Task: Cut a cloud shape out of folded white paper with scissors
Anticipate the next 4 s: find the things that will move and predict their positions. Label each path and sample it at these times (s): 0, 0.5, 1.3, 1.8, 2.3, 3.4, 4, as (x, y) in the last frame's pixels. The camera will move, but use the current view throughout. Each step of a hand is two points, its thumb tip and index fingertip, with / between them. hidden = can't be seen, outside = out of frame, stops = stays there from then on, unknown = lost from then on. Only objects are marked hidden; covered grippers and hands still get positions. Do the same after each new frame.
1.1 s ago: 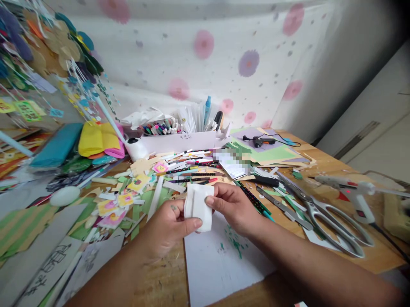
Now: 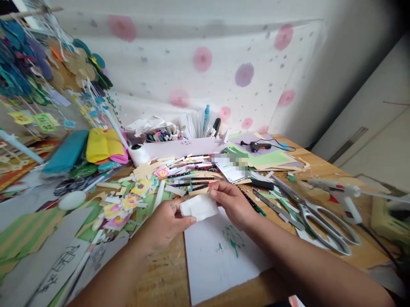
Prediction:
folded white paper: (199, 207) (201, 217) (201, 218) (203, 211) (202, 206) (205, 202) (204, 208)
left hand: (197, 218)/(197, 214) (196, 215)/(194, 207) (196, 206)/(193, 198) (199, 218)/(199, 206) (199, 213)/(194, 201) (205, 215)/(197, 198) (203, 216)/(208, 204)
right hand: (209, 192)/(214, 197) (204, 206)/(209, 207) (204, 224)/(203, 209) (207, 219)/(209, 206) (211, 218)/(213, 193) (219, 198)/(219, 185) (217, 202)/(215, 196)

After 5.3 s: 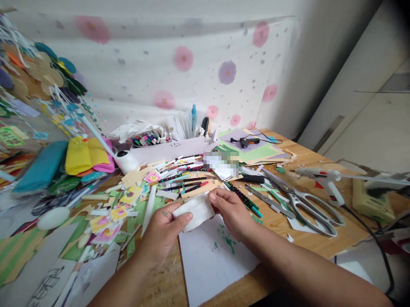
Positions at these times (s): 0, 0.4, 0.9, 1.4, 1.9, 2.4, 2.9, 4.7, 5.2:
folded white paper: (195, 211) (195, 209) (199, 251) (205, 304) outside (200, 243) stops
left hand: (193, 212)/(198, 205) (193, 210)/(197, 205) (194, 245)/(188, 260) (204, 303)/(203, 304) outside (163, 267)/(157, 253) (160, 276)/(161, 286) (172, 271)/(170, 274) (190, 300)/outside
right hand: (208, 195)/(210, 207) (208, 193)/(209, 204) (196, 238)/(208, 241) (223, 304)/outside outside (221, 241)/(223, 245) (236, 245)/(231, 248) unknown

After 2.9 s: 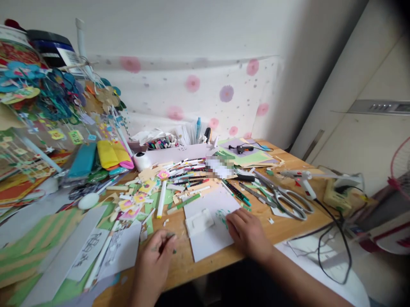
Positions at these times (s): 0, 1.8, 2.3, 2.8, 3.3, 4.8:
green marker: (190, 200) (190, 200) (190, 200) (190, 200) (190, 200) (215, 186)
left hand: (175, 237)/(174, 245) (182, 237)/(180, 241) (196, 248)/(201, 254) (199, 234)/(203, 244) (199, 242)/(204, 238) (199, 250)/(204, 232)
right hand: (229, 221)/(225, 225) outside (245, 246)/(231, 236) (209, 227)/(204, 224) (213, 208)/(208, 209) (227, 182)/(224, 183)

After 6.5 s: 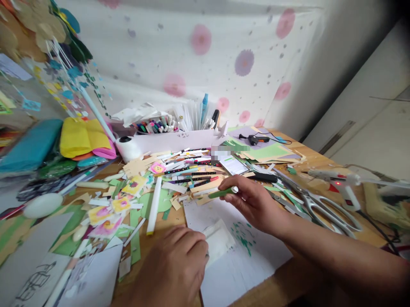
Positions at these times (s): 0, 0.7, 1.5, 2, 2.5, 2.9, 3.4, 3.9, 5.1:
green marker: (224, 193) (236, 199) (257, 238) (250, 270) (247, 269) (244, 248) (230, 229) (231, 231) (220, 231)
left hand: (201, 251)/(210, 255) (197, 240)/(204, 245) (210, 256)/(210, 217) (223, 276)/(207, 272) (220, 274)/(205, 273) (214, 256)/(206, 258) (202, 244)/(197, 258) (202, 249)/(198, 263) (202, 251)/(195, 266)
right hand: (228, 196)/(225, 193) (236, 196)/(236, 196) (246, 256)/(229, 241) outside/(207, 296) outside/(200, 289) (235, 270)/(218, 252) (227, 239)/(223, 229) (228, 243)/(224, 231) (234, 220)/(235, 216)

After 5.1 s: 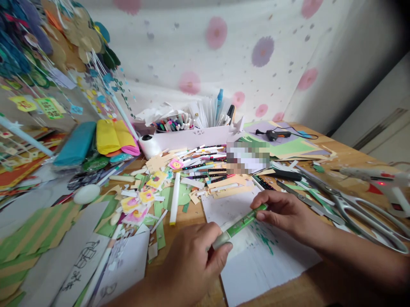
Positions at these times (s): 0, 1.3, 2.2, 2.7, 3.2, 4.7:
folded white paper: (240, 239) (245, 234) (240, 231) (254, 234) (242, 229) (254, 250)
green marker: (240, 226) (229, 198) stops
left hand: (222, 243)/(217, 257) (224, 237)/(230, 216) (220, 227)/(217, 236) (211, 235)/(228, 242) (220, 223)/(214, 235) (229, 243)/(239, 247)
right hand: (255, 215)/(255, 212) (249, 221)/(247, 222) (238, 231)/(238, 228) (270, 245)/(263, 249) (248, 225)/(249, 222) (252, 248)/(253, 248)

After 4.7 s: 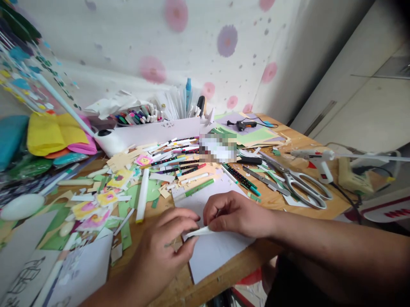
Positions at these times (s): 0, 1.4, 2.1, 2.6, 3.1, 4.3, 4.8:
folded white paper: (202, 231) (201, 237) (200, 237) (201, 244) (202, 233) (212, 215) (212, 215)
left hand: (191, 230)/(200, 232) (186, 235)/(201, 242) (183, 238)/(198, 246) (191, 228)/(191, 235) (189, 221)/(189, 232) (194, 255)/(210, 231) (191, 254)/(210, 229)
right hand: (210, 229)/(212, 230) (201, 235)/(207, 239) (203, 232)/(207, 235) (202, 222)/(208, 229) (205, 217)/(209, 218) (248, 170)/(242, 171) (245, 175)/(239, 176)

